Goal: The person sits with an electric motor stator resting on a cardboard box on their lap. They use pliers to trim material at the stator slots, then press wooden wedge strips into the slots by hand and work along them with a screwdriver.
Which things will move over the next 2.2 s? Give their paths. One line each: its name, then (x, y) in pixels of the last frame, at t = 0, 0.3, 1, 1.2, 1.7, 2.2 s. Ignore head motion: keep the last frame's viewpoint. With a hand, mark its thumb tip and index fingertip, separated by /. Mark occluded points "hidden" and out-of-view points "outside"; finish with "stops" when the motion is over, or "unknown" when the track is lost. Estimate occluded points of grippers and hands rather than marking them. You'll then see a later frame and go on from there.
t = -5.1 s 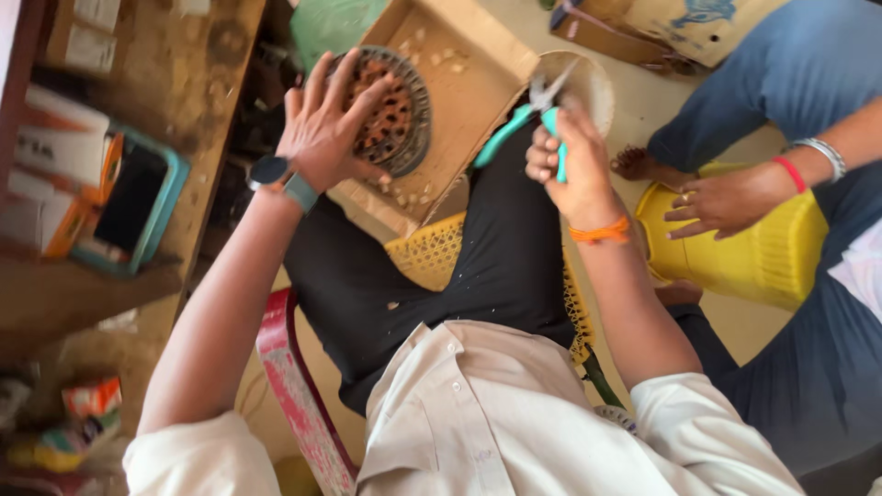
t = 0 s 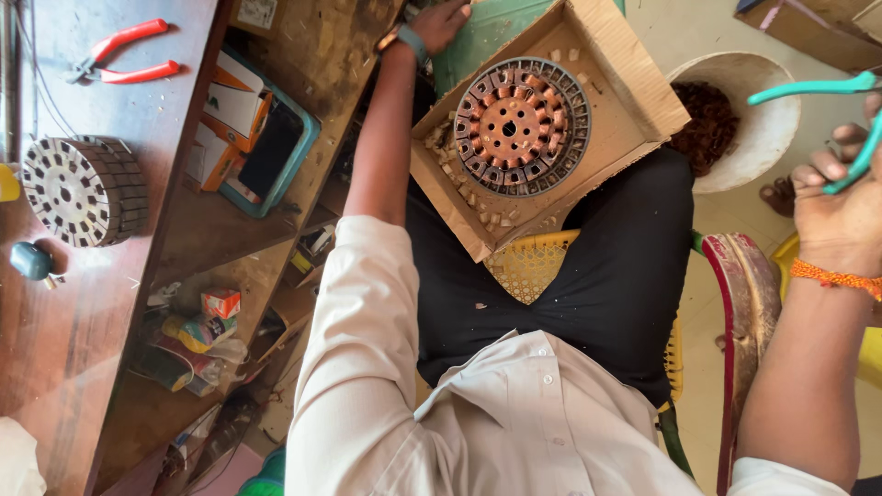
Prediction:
teal-handled pliers: (865, 107) (849, 116) (751, 154) (746, 136) (737, 100) (738, 89)
copper-coloured motor stator: (515, 127) (515, 127) (538, 130) (547, 129) (544, 111) (547, 105)
right hand: outside/(862, 131) (881, 126)/(839, 135) (770, 164)/(774, 150) (774, 157)/(772, 144) (750, 85)/(739, 105) (753, 92)/(744, 98)

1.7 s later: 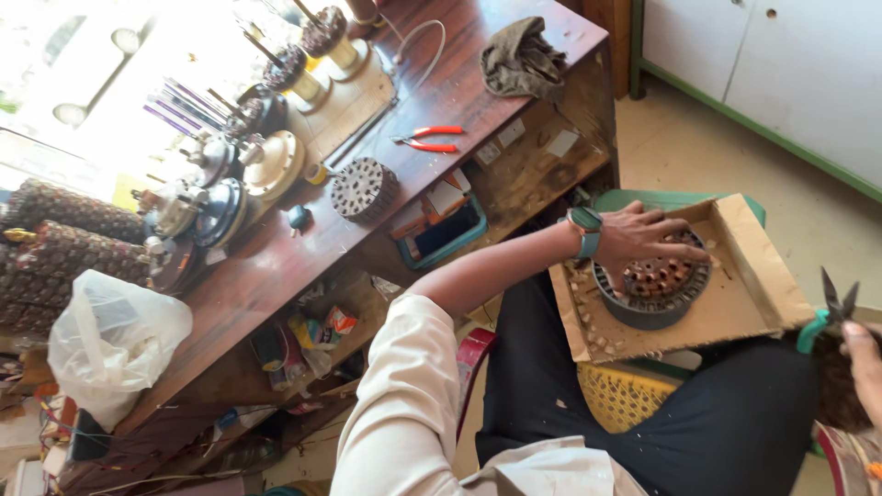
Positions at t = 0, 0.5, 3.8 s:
teal-handled pliers: (832, 318) (838, 314) (636, 328)
left hand: (615, 302)/(716, 255) (620, 299)/(709, 246) (601, 220)/(603, 216)
right hand: (844, 306)/(837, 326) (852, 319)/(846, 326) (635, 351)/(636, 324)

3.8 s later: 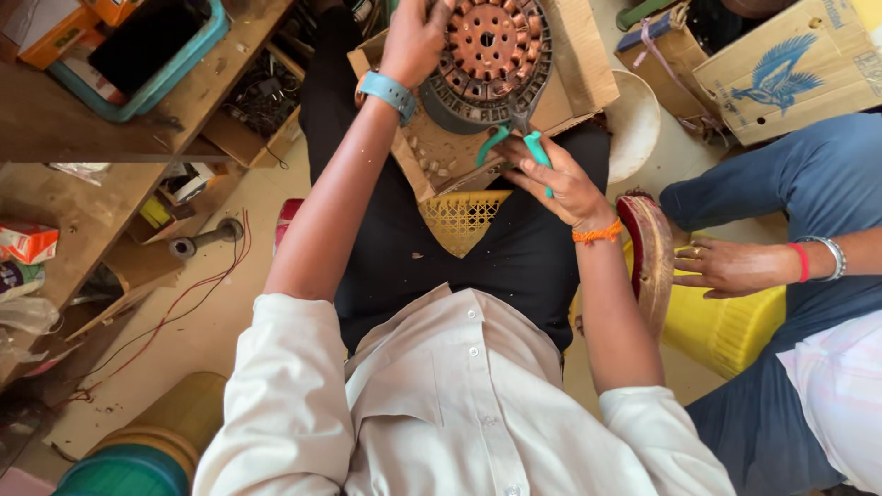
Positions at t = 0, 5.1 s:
teal-handled pliers: (520, 134) (562, 103)
copper-coloured motor stator: (488, 47) (517, 13)
right hand: (528, 161)/(512, 128) (564, 101)/(537, 107)

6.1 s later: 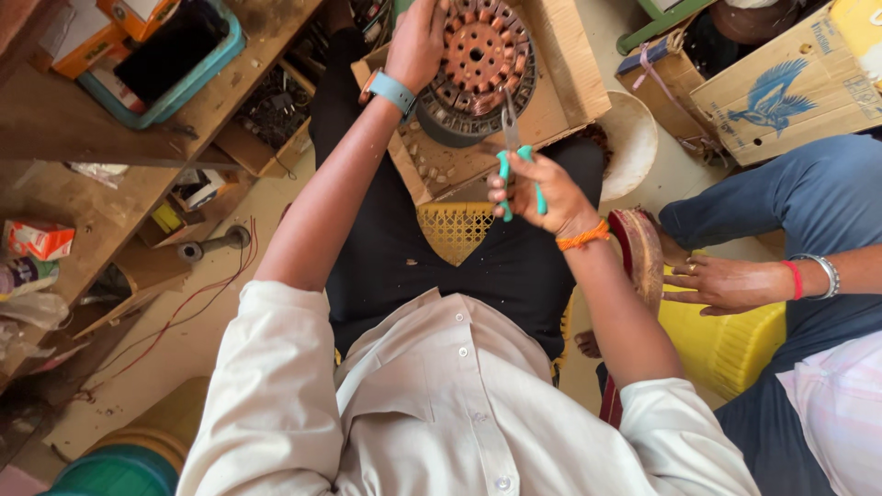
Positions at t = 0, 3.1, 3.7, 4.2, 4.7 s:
teal-handled pliers: (514, 154) (507, 153) (496, 150) (495, 156) (498, 163)
right hand: (512, 158)/(496, 160) (512, 167)/(506, 139) (501, 159)/(502, 133) (516, 153)/(499, 142) (508, 162)/(486, 166)

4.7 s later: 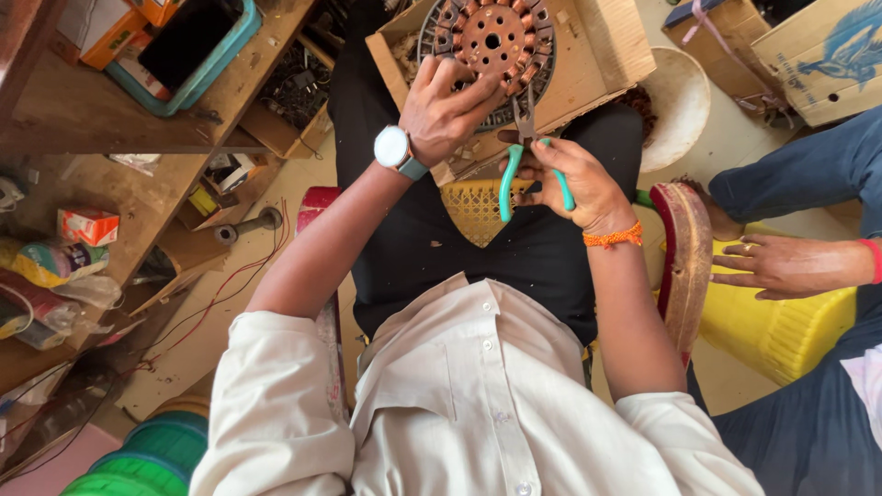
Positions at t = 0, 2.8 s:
teal-handled pliers: (526, 145) (496, 148)
left hand: (476, 109)/(499, 87) (474, 124)/(514, 1)
right hand: (538, 143)/(514, 147) (486, 150)/(494, 132)

